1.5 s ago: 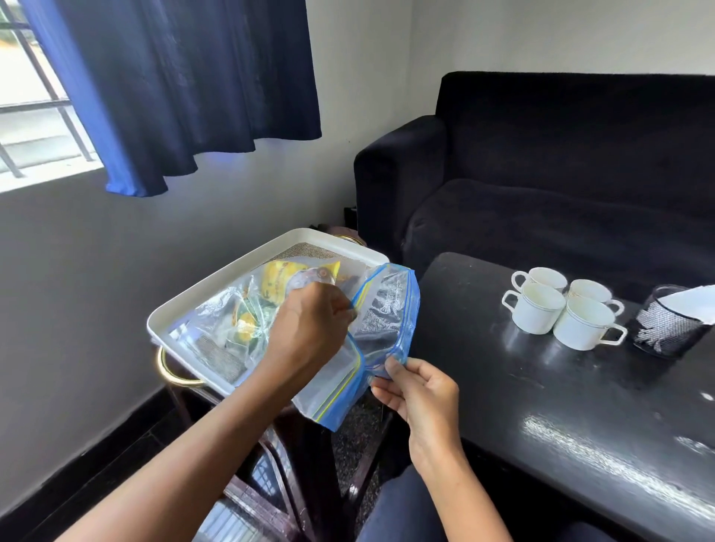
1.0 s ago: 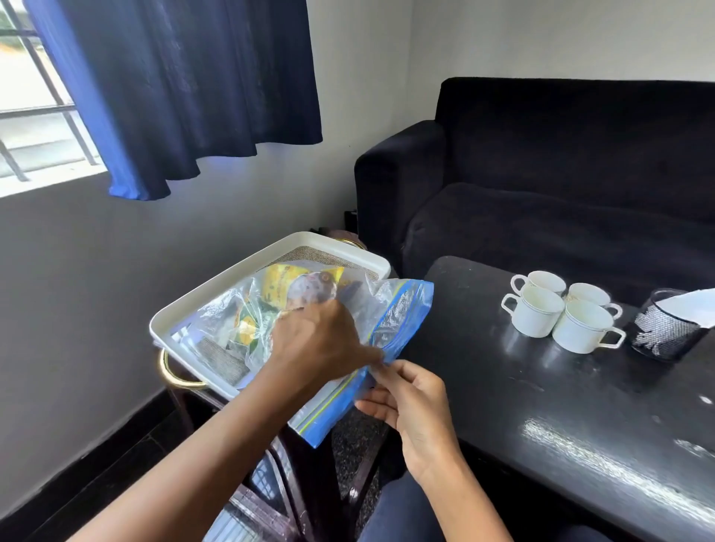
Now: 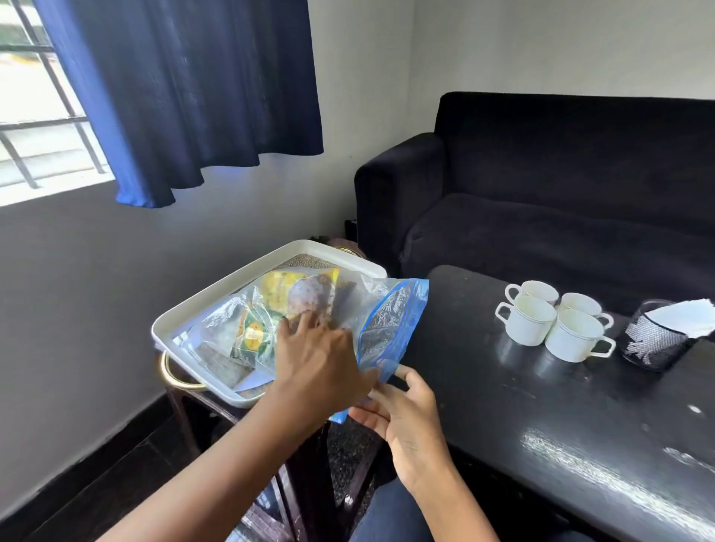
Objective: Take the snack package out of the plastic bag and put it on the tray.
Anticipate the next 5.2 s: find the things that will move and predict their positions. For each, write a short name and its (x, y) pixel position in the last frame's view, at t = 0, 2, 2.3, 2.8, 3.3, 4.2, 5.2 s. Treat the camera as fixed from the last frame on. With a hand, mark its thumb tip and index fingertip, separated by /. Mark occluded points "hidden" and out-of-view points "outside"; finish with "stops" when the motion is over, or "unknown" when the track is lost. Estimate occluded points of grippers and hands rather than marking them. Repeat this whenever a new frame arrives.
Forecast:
clear zip bag with blue seal: (346, 318) (304, 323) (303, 330) (278, 340) (317, 336) (316, 341) hidden
yellow Zoff soya chunks packet: (297, 292) (259, 281) (329, 319) (349, 334) (384, 238) (325, 269) (252, 244)
left hand: (379, 363)/(347, 341) (297, 272)/(301, 241) (295, 272)/(298, 245) (287, 272)/(295, 253) (295, 289)/(307, 292) (309, 304)/(318, 314) unknown
right hand: (360, 381)/(367, 365) (293, 305)/(290, 284) (333, 325)/(324, 317) (426, 363)/(403, 332) (422, 268)/(421, 251) (364, 262)/(371, 249) unknown

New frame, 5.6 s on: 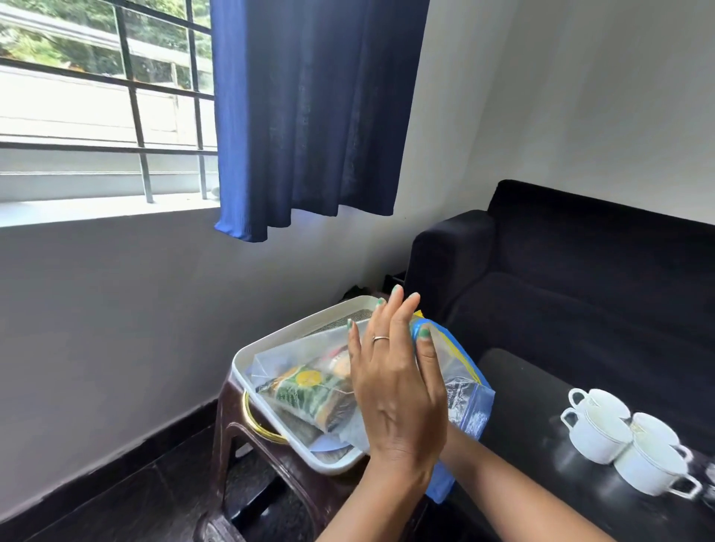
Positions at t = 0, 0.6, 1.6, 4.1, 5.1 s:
clear zip bag with blue seal: hidden (405, 410) (414, 438) (394, 410) (552, 488)
red and brown snack mix packet: hidden hidden (532, 338) (344, 325) (344, 325)
green snack packet: (307, 392) (307, 392) (307, 392) (342, 392) (531, 326)

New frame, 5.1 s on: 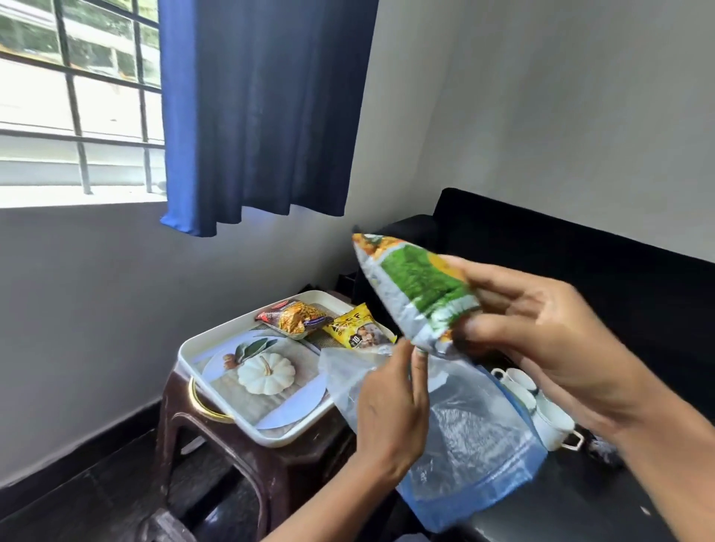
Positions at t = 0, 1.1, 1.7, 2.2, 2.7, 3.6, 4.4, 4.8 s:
clear zip bag with blue seal: (447, 427) (417, 452) (404, 423) (420, 428) (447, 461) (430, 423) (453, 420) (442, 416)
green snack packet: (416, 291) (264, 388) stops
left hand: (426, 349)/(431, 373) (447, 394)/(439, 400) (369, 349)/(377, 349) (420, 352)/(418, 359) (454, 473)/(440, 396) (442, 430)/(427, 397) (461, 462)/(445, 375) (474, 417)/(457, 391)
right hand: (456, 345)/(429, 265) (319, 336)/(321, 315) (440, 366)/(399, 379) (439, 417)/(437, 402) (459, 440)/(435, 424) (401, 455)/(466, 398) (453, 446)/(465, 405) (433, 446)/(440, 423)

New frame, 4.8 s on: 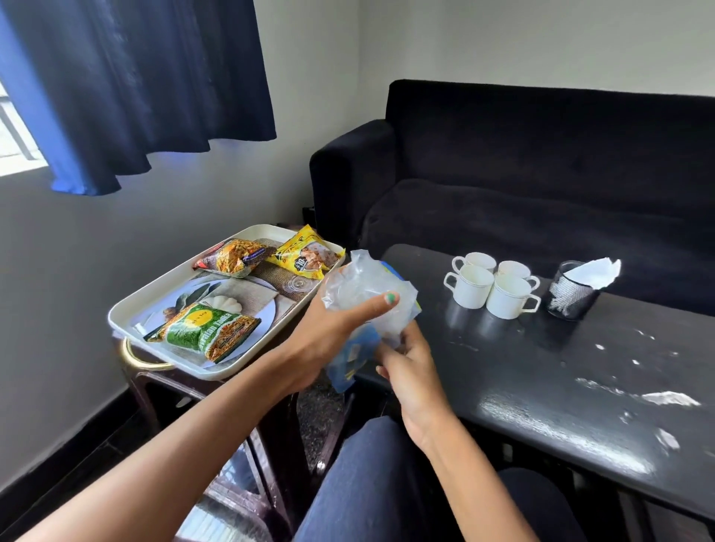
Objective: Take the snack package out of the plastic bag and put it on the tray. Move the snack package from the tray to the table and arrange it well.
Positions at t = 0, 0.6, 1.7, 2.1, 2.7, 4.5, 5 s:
clear zip bag with blue seal: (366, 307) (402, 312) outside outside outside hidden hidden
left hand: (392, 299)/(380, 280) (413, 328)/(396, 277) outside outside outside (384, 323)/(380, 254) (182, 297)/(169, 296)
right hand: (366, 338)/(367, 314) (401, 376)/(418, 295) outside outside outside (476, 364)/(470, 299) (262, 332)/(268, 302)

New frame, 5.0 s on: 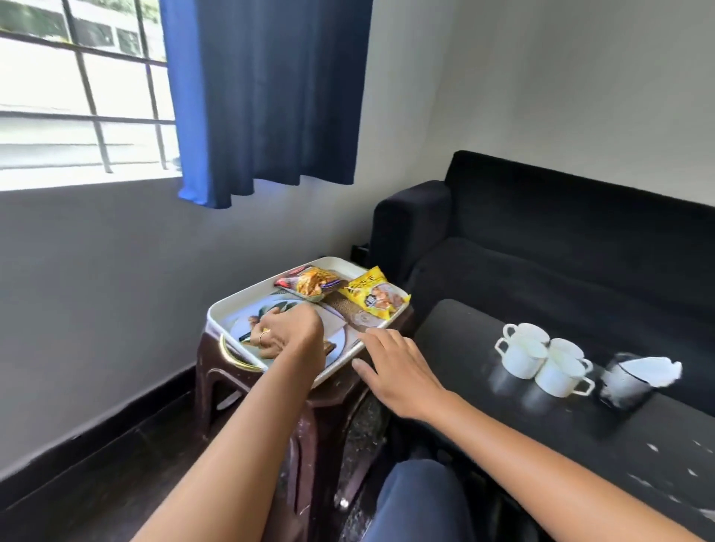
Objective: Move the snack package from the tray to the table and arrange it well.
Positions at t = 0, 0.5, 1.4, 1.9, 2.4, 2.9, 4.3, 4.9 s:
green snack packet: (279, 335) (293, 336) (440, 354) (449, 362) (489, 396) (489, 408) (463, 392) (463, 392)
left hand: (289, 312)/(274, 308) (290, 319)/(274, 332) (426, 355)/(416, 327) (438, 364)/(432, 362) (458, 413)/(457, 406) (460, 439)/(463, 401) (371, 323)/(356, 307) (368, 326)/(352, 313)
right hand: (352, 358)/(356, 332) (313, 345)/(318, 337) (438, 388)/(447, 374) (452, 394)/(454, 381) (493, 387)/(488, 383) (481, 433)/(495, 408) (432, 347)/(429, 333) (383, 309)/(383, 288)

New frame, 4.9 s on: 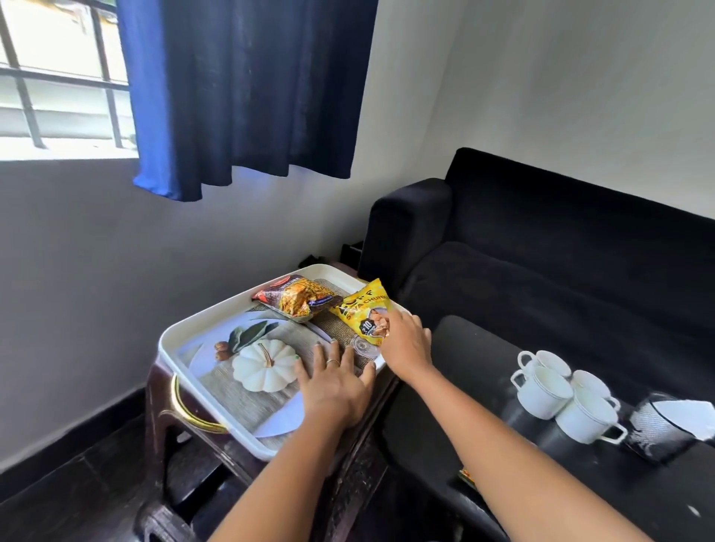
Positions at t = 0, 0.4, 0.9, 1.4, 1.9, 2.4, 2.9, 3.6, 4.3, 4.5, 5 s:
yellow Zoff soya chunks packet: (366, 313) (366, 318) (500, 368) (531, 447) (552, 480) (548, 493) (548, 495) (538, 525) (540, 495) (539, 483) (576, 491)
left hand: (368, 360)/(347, 339) (368, 357)/(350, 341) (437, 346)/(444, 362) (536, 454)/(531, 466) (541, 474)/(531, 479) (547, 528)/(525, 502) (547, 484)/(529, 480) (529, 438)/(535, 466) (559, 474)/(538, 478) (541, 459)/(533, 473) (532, 466)/(525, 460)
right hand: (386, 335)/(386, 309) (395, 334)/(394, 327) (513, 412)/(519, 410) (539, 499)/(550, 479) (580, 517)/(553, 493) (567, 524)/(560, 500) (570, 527)/(561, 501) (566, 519)/(553, 506) (548, 524)/(530, 494) (560, 529)/(532, 489) (568, 519)/(582, 510)

